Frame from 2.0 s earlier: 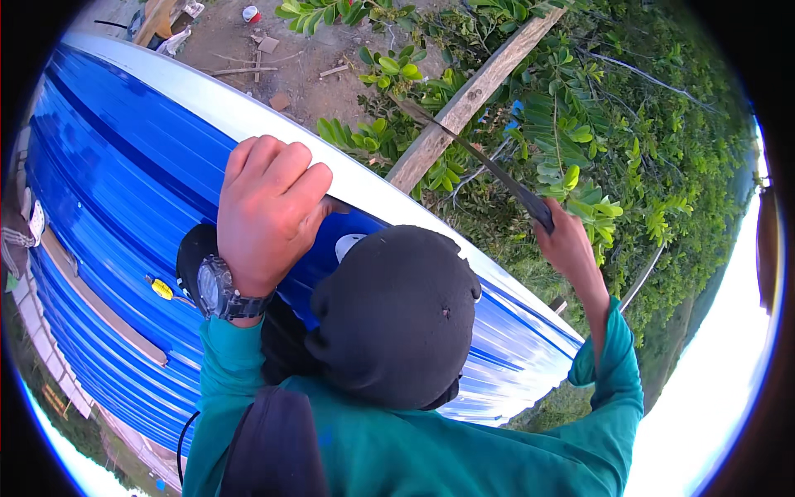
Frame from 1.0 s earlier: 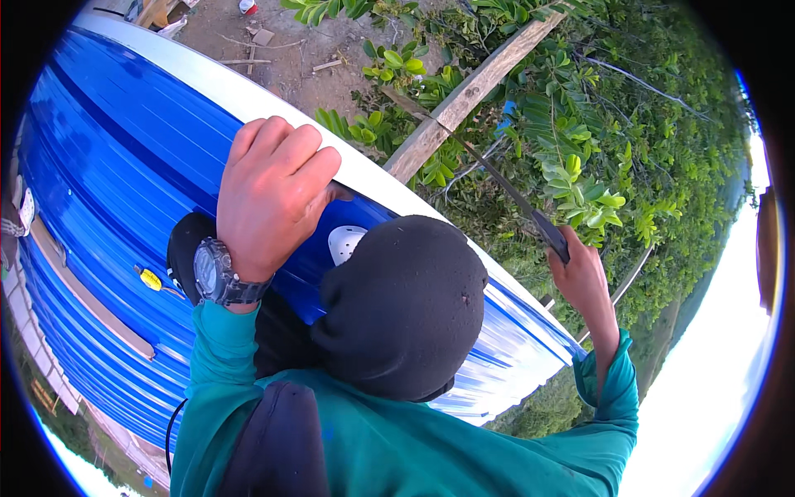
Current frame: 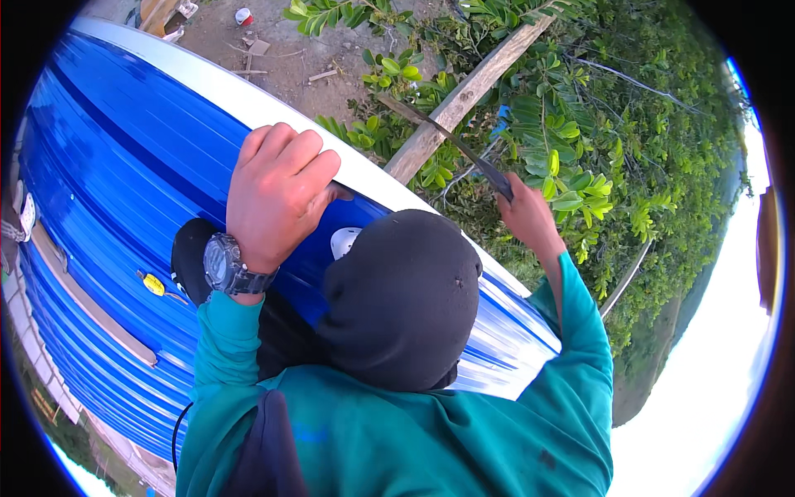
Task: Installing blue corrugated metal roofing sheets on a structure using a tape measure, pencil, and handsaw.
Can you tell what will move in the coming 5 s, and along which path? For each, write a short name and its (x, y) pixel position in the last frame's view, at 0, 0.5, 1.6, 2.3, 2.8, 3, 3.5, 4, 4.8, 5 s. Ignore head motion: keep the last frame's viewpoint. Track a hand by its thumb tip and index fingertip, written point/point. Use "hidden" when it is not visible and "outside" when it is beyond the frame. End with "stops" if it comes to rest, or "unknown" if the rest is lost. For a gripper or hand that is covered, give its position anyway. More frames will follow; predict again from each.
handsaw with dark handle: (465, 152) (456, 142) (455, 140) (506, 194) (444, 129) (435, 123) (517, 206) (502, 193) (432, 134) (452, 140)
left hand: (331, 189)/(329, 173) (330, 189)/(327, 174) (321, 190)/(319, 175) (331, 191)/(324, 176) (333, 189)/(325, 170) (344, 173)/(344, 152) (327, 189)/(317, 168) (323, 195)/(316, 183) (343, 185)/(326, 177) (336, 184)/(319, 175)
right hand: (502, 198)/(505, 182) (492, 186)/(497, 173) (487, 177)/(491, 162) (539, 243)/(541, 222) (469, 163)/(472, 148) (463, 148)/(466, 135) (539, 242)/(543, 220) (532, 237)/(536, 217) (449, 157)/(448, 142) (467, 170)/(469, 155)

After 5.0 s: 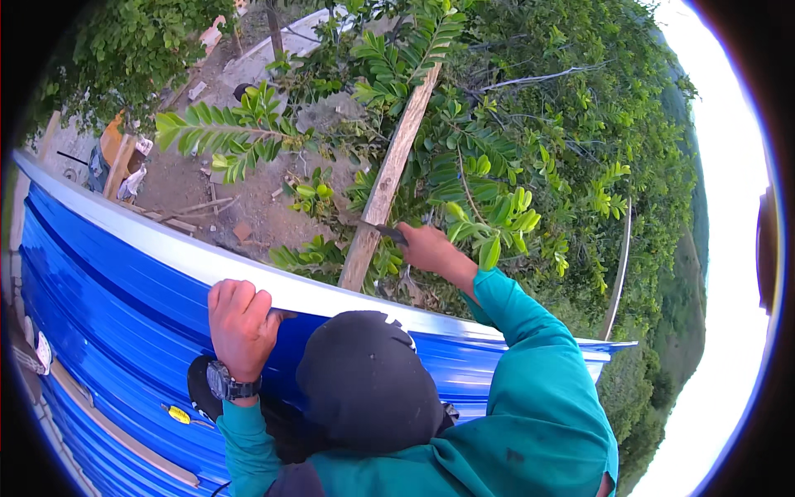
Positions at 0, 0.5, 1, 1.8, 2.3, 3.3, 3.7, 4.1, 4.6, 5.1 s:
handsaw with dark handle: (383, 230) (368, 213) (379, 227) (412, 244) (422, 247) (387, 233) (385, 234) (439, 252) (459, 260) (452, 260)
left hand: (284, 312)/(266, 311) (284, 323)/(270, 316) (284, 323)/(272, 317) (278, 329)/(261, 322) (275, 322)/(258, 319) (274, 323)/(259, 316) (281, 318)/(266, 311) (278, 326)/(261, 319) stops
right hand: (405, 251)/(403, 236) (393, 233)/(392, 218) (404, 243)/(403, 231) (456, 270)/(451, 251) (456, 269)/(450, 250) (427, 253)/(423, 237) (409, 252)/(406, 237) (460, 272)/(455, 254) (478, 278)/(474, 260) (478, 281)/(474, 263)

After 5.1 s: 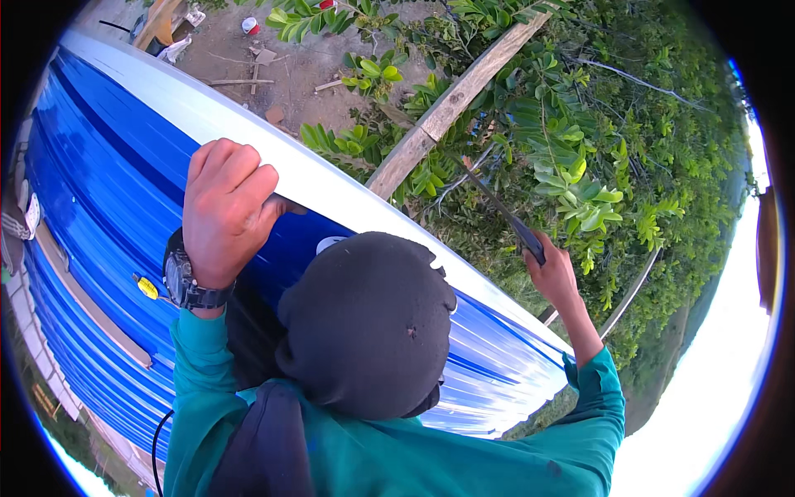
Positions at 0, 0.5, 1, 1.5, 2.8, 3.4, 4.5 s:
handsaw with dark handle: (502, 209) (498, 211) (480, 190) (457, 167) (473, 191) (478, 210) hidden
left hand: (290, 199)/(270, 189) (281, 200)/(264, 184) (284, 199)/(267, 183) (283, 201)/(266, 185) (283, 199)/(266, 185) (284, 181)/(271, 166) (271, 191)/(256, 178)
right hand: (519, 242)/(522, 221) (513, 241)/(515, 219) (496, 222)/(501, 200) (482, 206)/(487, 183) (495, 236)/(500, 221) (486, 233)/(487, 213) (470, 213)/(471, 194)

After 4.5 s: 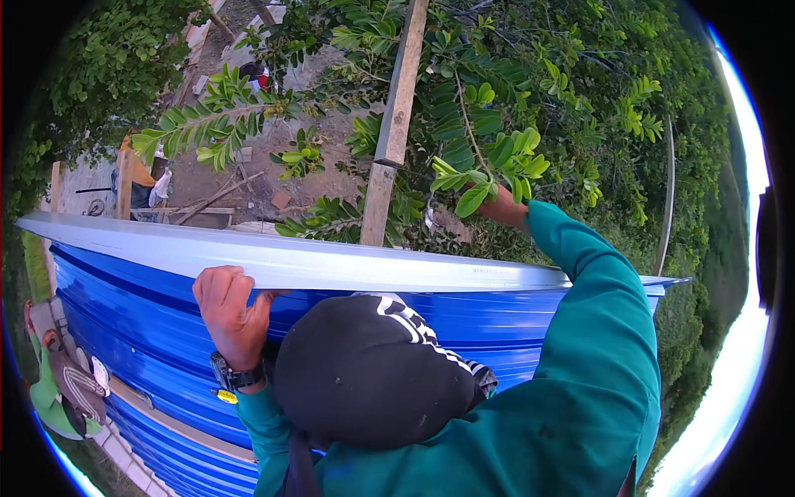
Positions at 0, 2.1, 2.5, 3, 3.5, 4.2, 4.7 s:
handsaw with dark handle: hidden (548, 332) (503, 358) stops
wooden beam end piece: (404, 77) (404, 77) (404, 77) (411, 55) (420, 69) (425, 73) (416, 83)
left hand: (270, 293)/(251, 291) (268, 263)/(242, 265) (288, 281)/(258, 283) (298, 291)/(273, 292) (287, 292)/(266, 294) (281, 286)/(260, 284) (263, 288)/(248, 277)
right hand: (469, 207)/(461, 190) (516, 321)/(537, 330) (676, 274)/(678, 273) (391, 137)/(413, 148) (402, 145)/(408, 153) (388, 127)/(423, 126) (394, 143)/(407, 137)

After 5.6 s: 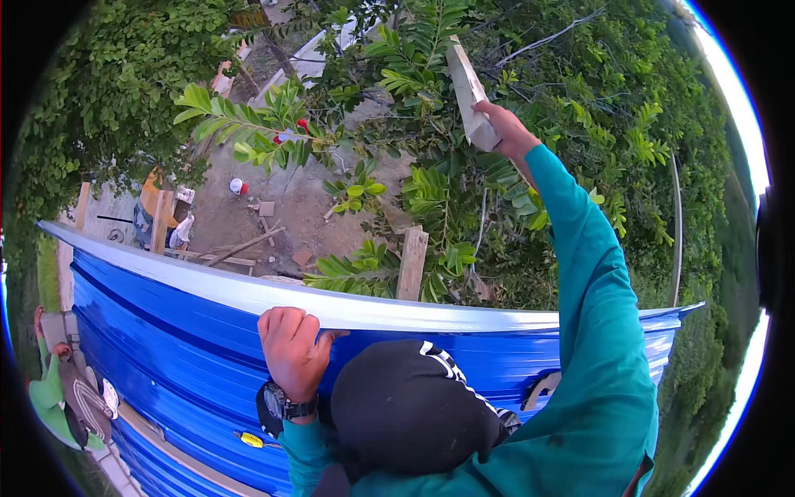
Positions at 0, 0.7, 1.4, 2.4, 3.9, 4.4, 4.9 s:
yellow tape measure: (251, 440) (251, 440) (251, 440) (251, 440) (256, 428) (233, 419) (234, 415)
orange pencil: (237, 434) (237, 434) (237, 434) (237, 434) (237, 434) (219, 429) (218, 426)
left hand: (337, 332)/(315, 331) (342, 336)/(315, 335) (341, 330)/(316, 332) (341, 316)/(314, 316) (258, 421)/(247, 421) (235, 413)/(224, 409) (235, 408)/(227, 406)
right hand: (476, 100)/(470, 108) (520, 30)/(517, 33) (562, 47)/(544, 38) (474, 376)/(474, 382) (421, 209)/(445, 179) (398, 221)/(422, 182) (374, 307)/(396, 268)

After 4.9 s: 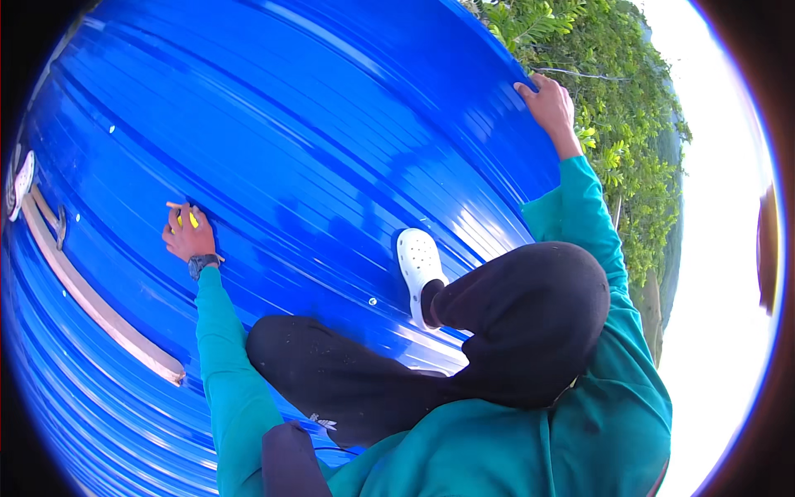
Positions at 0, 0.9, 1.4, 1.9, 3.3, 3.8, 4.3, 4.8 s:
orange pencil: (179, 205) (174, 215) (174, 209) (165, 213) (151, 207) (173, 157) (179, 127) (96, 210)
left hand: (195, 210)/(187, 203) (176, 225)/(167, 219) (175, 226)/(165, 215) (163, 225)/(151, 223) (146, 210)/(137, 215) (167, 162)/(159, 167) (165, 130)/(156, 129) (93, 211)/(86, 210)
right hand: (517, 85)/(531, 79) (492, 164)/(499, 159) (485, 162)/(492, 158) (485, 158)/(492, 154) (485, 242)/(491, 241) (505, 281)/(514, 292) (483, 252)/(496, 259) (499, 423)/(496, 423)

